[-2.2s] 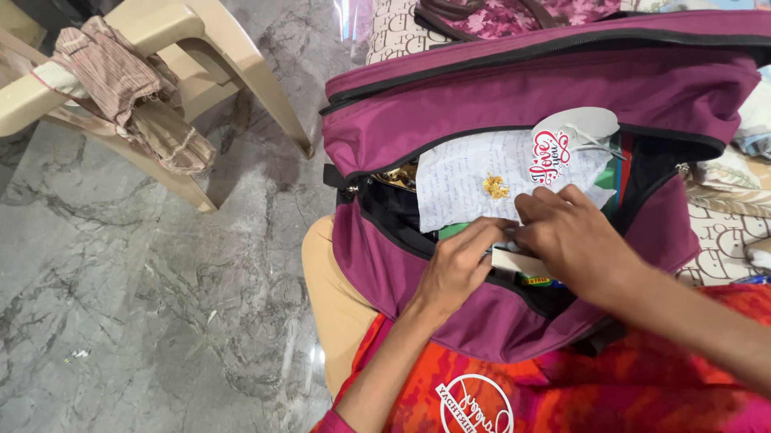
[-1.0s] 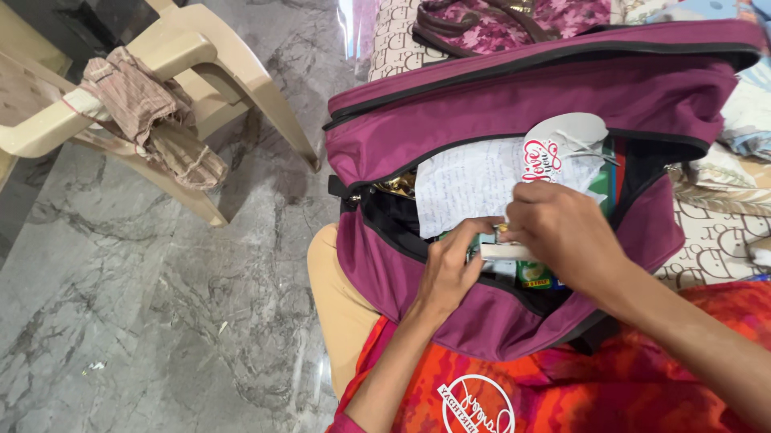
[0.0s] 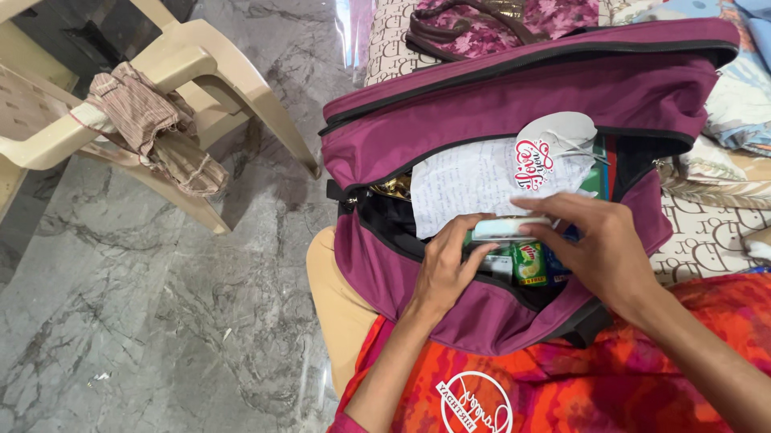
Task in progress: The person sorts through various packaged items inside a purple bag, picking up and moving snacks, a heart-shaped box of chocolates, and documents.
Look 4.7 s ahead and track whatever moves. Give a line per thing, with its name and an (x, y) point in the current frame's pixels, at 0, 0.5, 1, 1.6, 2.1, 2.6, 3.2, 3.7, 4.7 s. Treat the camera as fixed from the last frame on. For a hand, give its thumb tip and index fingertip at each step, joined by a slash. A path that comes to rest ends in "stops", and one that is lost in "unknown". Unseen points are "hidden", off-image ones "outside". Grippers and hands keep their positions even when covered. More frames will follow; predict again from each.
small light-blue carton: (511, 230) (498, 230) (503, 240) (511, 268) (516, 260) (508, 276) stops
gold heart-shaped chocolate tray: (395, 186) (395, 186) (395, 186) (395, 186) (437, 189) (504, 192) (509, 163) (518, 169) (481, 185)
clear heart-shaped plastic lid: hidden hidden hidden hidden hidden (711, 260) (751, 189) outside (733, 201)
bunch of gold foil wrappers: hidden hidden hidden hidden hidden (480, 190) (523, 143) (537, 142) (508, 227)
left hand: (493, 242)/(480, 220) (493, 242)/(483, 215) (487, 226)/(474, 227) (392, 155)/(396, 155) (420, 134)/(418, 114) (496, 129)/(507, 111) (494, 191)/(498, 141) (514, 200)/(503, 138) (419, 181)/(489, 181)
right hand: (531, 233)/(519, 202) (520, 228)/(513, 214) (509, 233)/(520, 217) (513, 309)/(484, 251) (515, 300)/(497, 242) (539, 188)/(532, 151) (523, 214)/(553, 97) (516, 229)/(553, 115) (626, 147)/(581, 138)

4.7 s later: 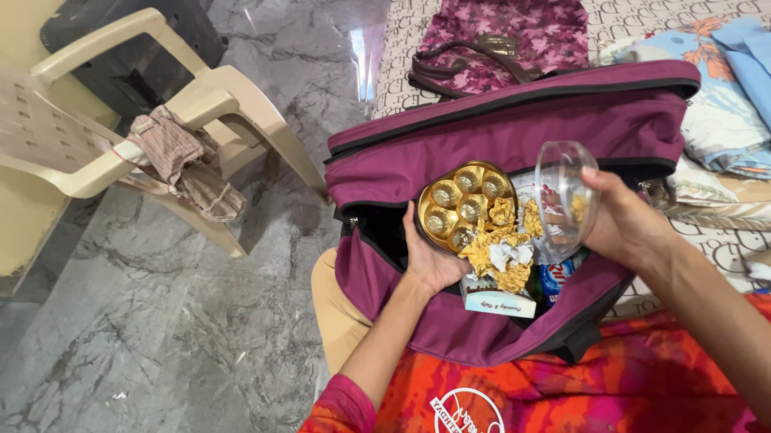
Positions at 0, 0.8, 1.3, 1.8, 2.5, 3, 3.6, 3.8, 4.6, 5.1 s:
gold heart-shaped chocolate tray: (465, 207) (461, 205) (456, 207) (452, 204) (449, 205) (448, 205) (446, 209) stops
clear heart-shaped plastic lid: (564, 202) (547, 224) (540, 213) stops
bunch of gold foil wrappers: (492, 247) (486, 239) (479, 238) (475, 234) (475, 228) (475, 228) (459, 230) (449, 223) (463, 214) (487, 219)
left hand: (409, 204)/(475, 204) (406, 200)/(471, 198) (398, 204)/(461, 202) (392, 206)/(459, 202) (391, 208)/(457, 204) (395, 208)/(460, 203) (397, 209)/(458, 207) (398, 210)/(457, 207) (396, 210)/(465, 207) (398, 209)/(464, 207)
right hand: (583, 172)/(552, 165) (528, 218)/(543, 195) (521, 214)/(531, 186) (538, 219)/(533, 223) (517, 272)/(514, 251) (526, 254)/(533, 246) (460, 248)/(439, 204) (465, 277)/(431, 233) (482, 236)/(487, 190) (484, 237)/(490, 203)

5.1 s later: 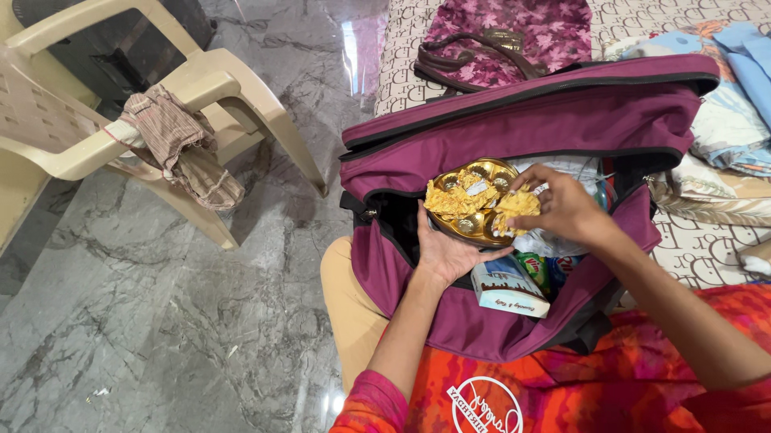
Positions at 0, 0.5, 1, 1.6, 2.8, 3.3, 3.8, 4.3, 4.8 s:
gold heart-shaped chocolate tray: (475, 202) (475, 213) (485, 192) (480, 204) (515, 217) stops
bunch of gold foil wrappers: (511, 210) (458, 193) (443, 197) (530, 183) (551, 179) (520, 175) (511, 181) (521, 196) (523, 224)
gold foil wrapper with white backing: hidden hidden hidden hidden hidden hidden hidden (534, 157) (513, 168)
left hand: (417, 199)/(482, 199) (420, 200)/(480, 199) (416, 205)/(469, 206) (435, 217)/(452, 215) (413, 226)/(419, 213) (475, 203)/(472, 192) (489, 197)/(481, 184) (494, 179)/(489, 165) (521, 176)/(514, 159)
right hand: (509, 228)/(514, 195) (453, 193)/(469, 165) (434, 220)/(443, 186) (521, 160)/(519, 169) (532, 161)/(532, 166) (503, 168)/(507, 166) (495, 171)/(498, 167) (520, 164)/(512, 160) (505, 195)/(505, 161)

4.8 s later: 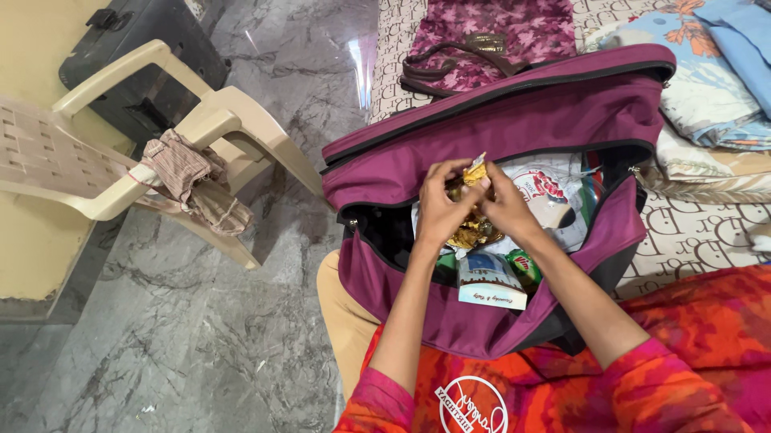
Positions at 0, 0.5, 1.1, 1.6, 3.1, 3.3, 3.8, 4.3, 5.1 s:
gold foil wrapper with white backing: (476, 172) (465, 180) (470, 163) (479, 187) (468, 201) (455, 196) (451, 181) (471, 194) (468, 206)
left hand: (478, 181)/(471, 164) (456, 174)/(448, 179) (461, 175)/(457, 173) (462, 172)/(463, 185) (446, 175)/(442, 186) (434, 171)/(425, 187) (442, 182)/(443, 182) (454, 190)/(449, 201) (453, 184)/(449, 184)
right hand: (476, 198)/(473, 165) (476, 182)/(473, 168) (495, 167)/(500, 153) (488, 171)/(482, 168) (487, 173)/(503, 160) (472, 188)/(476, 178) (483, 203)/(464, 189) (488, 182)/(484, 190) (483, 180)/(476, 184)

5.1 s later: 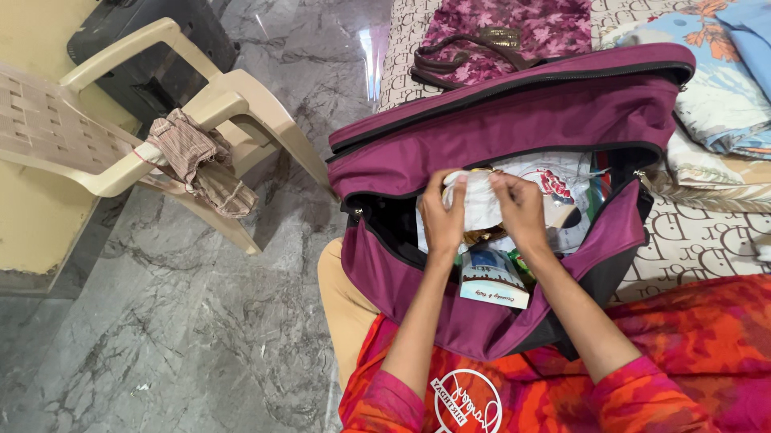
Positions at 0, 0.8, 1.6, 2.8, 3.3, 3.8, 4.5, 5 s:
gold heart-shaped chocolate tray: (479, 233) (479, 233) (475, 201) (459, 210) (470, 206) (480, 210) (468, 207) (470, 209)
clear heart-shaped plastic lid: (561, 212) (561, 212) hidden (553, 210) (537, 203) (525, 207) (508, 213) (475, 202)
gold foil wrapper with white backing: (475, 200) (467, 203) (524, 170) (470, 206) (464, 202) (468, 195) (472, 200) (453, 198)
left hand: (461, 177)/(457, 177) (428, 169)/(434, 182) (448, 181)/(453, 178) (448, 224)/(434, 190) (462, 235)/(464, 193) (465, 228)/(469, 189) (468, 238)/(448, 180) (452, 228)/(428, 203)
right hand: (492, 174)/(484, 178) (486, 178)/(475, 191) (548, 158)/(540, 170) (551, 232)/(560, 214) (536, 205)/(543, 205) (562, 167)/(569, 167) (484, 158)/(492, 172) (458, 178)/(466, 163)

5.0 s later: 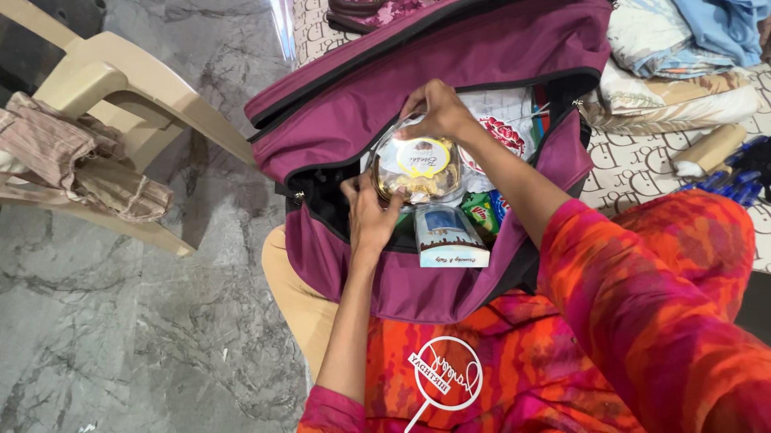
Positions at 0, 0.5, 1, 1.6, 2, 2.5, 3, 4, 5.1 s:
gold heart-shaped chocolate tray: (416, 172) (416, 167) (422, 165) (422, 165) (423, 166) (423, 167) (423, 168) (423, 159) (431, 162)
clear heart-shaped plastic lid: (420, 161) (420, 157) (424, 153) (426, 155) (426, 156) (427, 159) (426, 158) (425, 157) (435, 152)
bunch of gold foil wrappers: (417, 188) (417, 188) (417, 188) (417, 188) (417, 188) (417, 188) (420, 175) (405, 179) (433, 181)
gold foil wrapper with white backing: (398, 160) hidden hidden hidden hidden hidden hidden (403, 140) (410, 160)
left hand: (401, 192)/(371, 170) (404, 187)/(376, 168) (403, 179)/(376, 162) (417, 193)/(378, 152) (419, 193)/(378, 161) (418, 196)/(378, 162) (416, 195)/(377, 164) (418, 198)/(377, 140) (384, 144)/(392, 150)
right hand: (400, 138)/(406, 121) (392, 131)/(404, 121) (401, 135)/(406, 104) (401, 128)/(409, 97) (398, 131)/(408, 111) (395, 133)/(410, 117) (391, 135)/(413, 122) (418, 133)/(434, 112) (470, 129)/(473, 135)

